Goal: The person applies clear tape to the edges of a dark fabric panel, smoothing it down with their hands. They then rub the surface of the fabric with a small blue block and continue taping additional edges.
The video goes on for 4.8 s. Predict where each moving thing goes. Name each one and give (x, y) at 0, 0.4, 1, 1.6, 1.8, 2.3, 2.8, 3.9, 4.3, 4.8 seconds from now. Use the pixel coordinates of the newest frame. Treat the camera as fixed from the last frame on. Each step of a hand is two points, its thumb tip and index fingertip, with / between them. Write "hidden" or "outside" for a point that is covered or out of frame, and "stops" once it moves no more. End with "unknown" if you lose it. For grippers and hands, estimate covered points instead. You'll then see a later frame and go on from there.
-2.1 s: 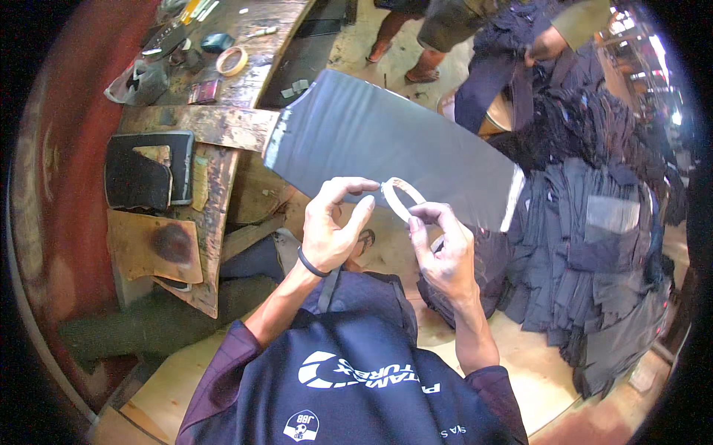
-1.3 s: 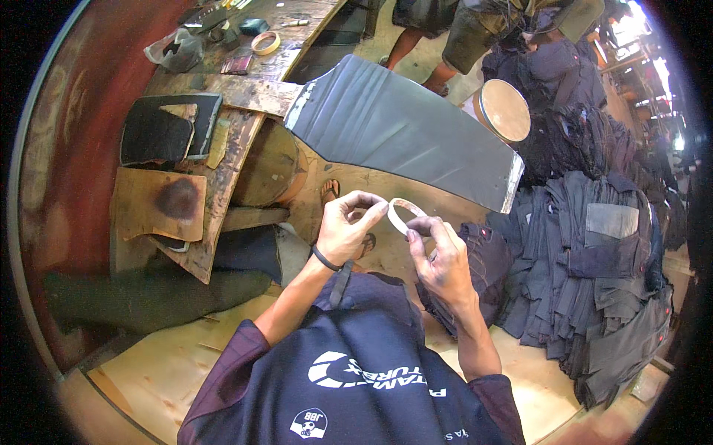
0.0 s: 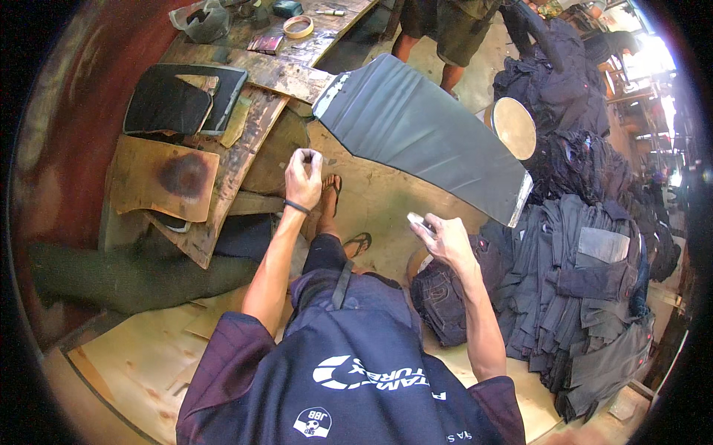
roll of clear tape: (421, 224) (427, 236) (416, 239) (415, 237) (415, 237) (416, 235) (416, 237) (424, 228) (422, 227) (430, 222)
left hand: (317, 155)/(314, 158) (305, 114)/(303, 116) (310, 113)/(308, 115) (311, 111)/(309, 113) (313, 110)/(309, 112) (310, 112)/(308, 114) (308, 114)/(305, 115) (315, 112)/(311, 111) (313, 114)/(313, 111) (327, 138)/(315, 116)
right hand: (414, 226)/(427, 229) (414, 234)/(423, 236) (408, 236)/(417, 233) (408, 234)/(414, 242) (408, 233)/(414, 245) (408, 233)/(415, 233) (409, 235)/(416, 229) (419, 226)/(425, 219) (416, 224)/(423, 217) (418, 227)/(427, 239)

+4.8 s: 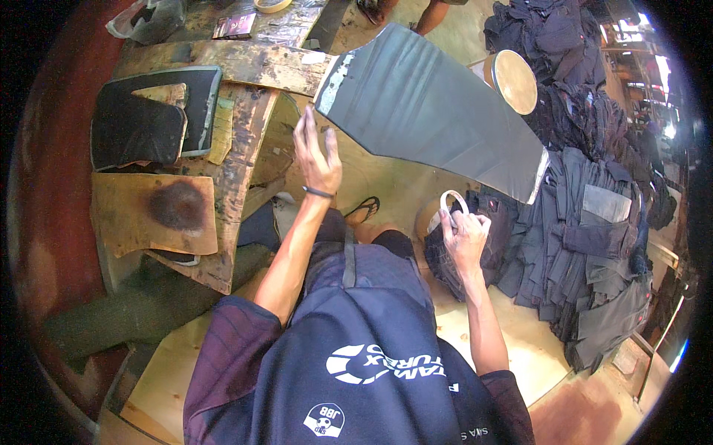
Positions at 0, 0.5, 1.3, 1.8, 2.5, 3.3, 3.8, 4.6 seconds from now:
roll of clear tape: (453, 207) (449, 222) (459, 225) (449, 216) (442, 213) stops
left hand: (333, 130)/(314, 105) (336, 149)/(316, 130) (333, 135)/(330, 127) (301, 117)/(299, 111) (306, 107)/(307, 99) (307, 103)/(308, 95) (313, 100)/(309, 95) (311, 125)/(319, 90)
right hand: (442, 213)/(451, 225) (436, 229)/(446, 239) (445, 229)/(454, 241) (434, 220)/(445, 234) (430, 213)/(439, 227) stops

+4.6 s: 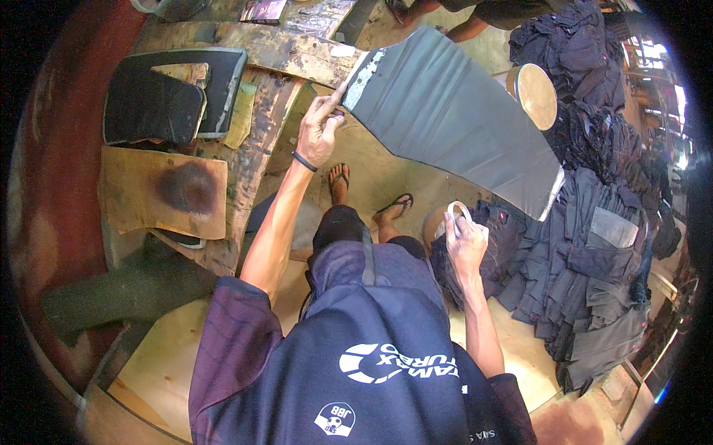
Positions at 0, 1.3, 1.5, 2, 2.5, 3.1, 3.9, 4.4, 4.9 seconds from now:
roll of clear tape: (458, 218) (466, 214) (465, 212) (464, 206) (469, 206) (502, 226) (512, 228) (522, 236) (522, 235)
left hand: (334, 118)/(345, 85) (394, 162)/(362, 124) (400, 167)/(364, 127) (408, 181)/(376, 142) (419, 188)/(381, 150) (417, 180)/(371, 147) (433, 189)/(393, 158) (439, 184)/(391, 155) unknown
right hand: (446, 218)/(455, 232) (452, 216)/(461, 226) (449, 215)/(459, 226) (450, 209)/(460, 221) (455, 218)/(465, 224) (492, 236)/(500, 240) (503, 237)/(512, 242) (512, 239)/(520, 248) (512, 238)/(520, 247)

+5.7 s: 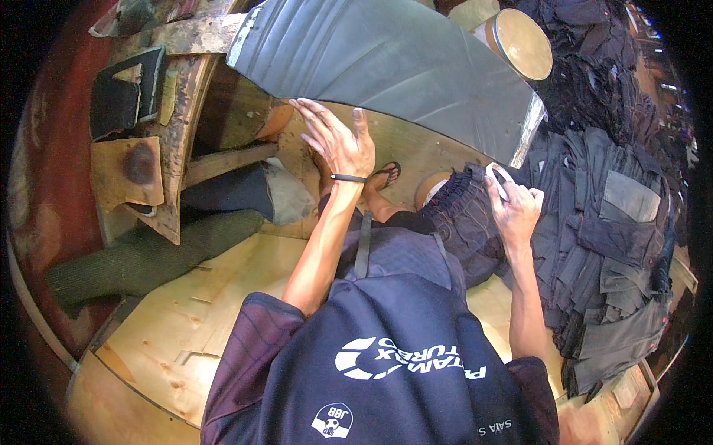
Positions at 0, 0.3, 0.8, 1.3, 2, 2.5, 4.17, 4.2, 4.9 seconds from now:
roll of clear tape: (501, 181) (502, 181) (502, 181) (498, 183) (495, 184) (495, 180) (493, 179) (493, 179) (516, 183)
right hand: (488, 181)/(499, 181) (488, 182)/(500, 182) (489, 181)/(500, 183) (484, 182)/(497, 191) (481, 183)/(491, 173) (481, 177)/(494, 189) (481, 175)/(494, 188) (481, 175)/(494, 189) (501, 185)/(512, 196)

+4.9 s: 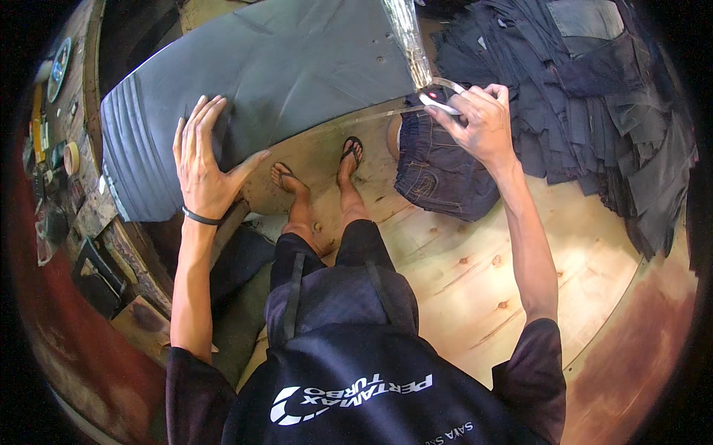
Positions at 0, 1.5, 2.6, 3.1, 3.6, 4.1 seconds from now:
roll of clear tape: (444, 97) (464, 83) (487, 108) (472, 83) (477, 88) (474, 90)
left hand: (262, 149)/(223, 98) (271, 147)/(233, 95) (272, 154)/(248, 101) (269, 149)/(249, 93) stops
right hand: (429, 113)/(450, 113) (443, 94)/(460, 100) (468, 122)/(483, 131) (452, 95)/(469, 103) (453, 101)/(472, 110) (450, 101)/(469, 109)

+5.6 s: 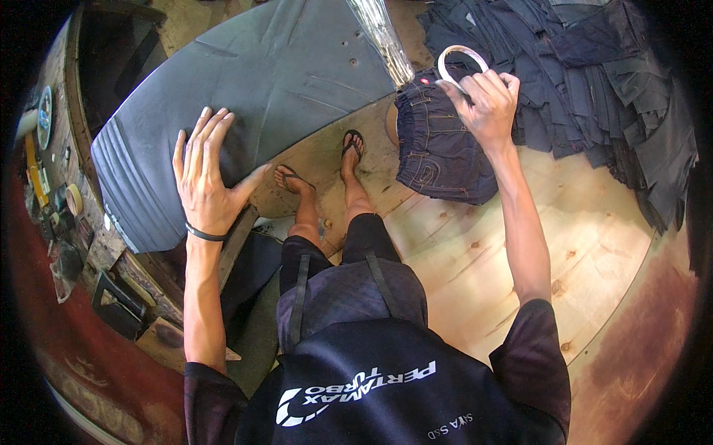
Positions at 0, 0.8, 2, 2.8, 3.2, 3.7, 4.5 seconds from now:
roll of clear tape: (463, 69) (457, 63) (449, 62) (448, 58) (429, 40) (419, 42) (409, 56)
left hand: (263, 162)/(230, 113) (262, 163)/(229, 112) (359, 79)/outside (373, 101)/(381, 38) (391, 93)/(390, 58) (389, 95)/(401, 77) (383, 98)/(390, 73)
right hand: (441, 86)/(464, 93) (431, 79)/(454, 84) (426, 81)/(448, 80) (424, 79)/(448, 80) (416, 67)/(435, 62) (412, 64)/(420, 54) (398, 72)/(402, 60)

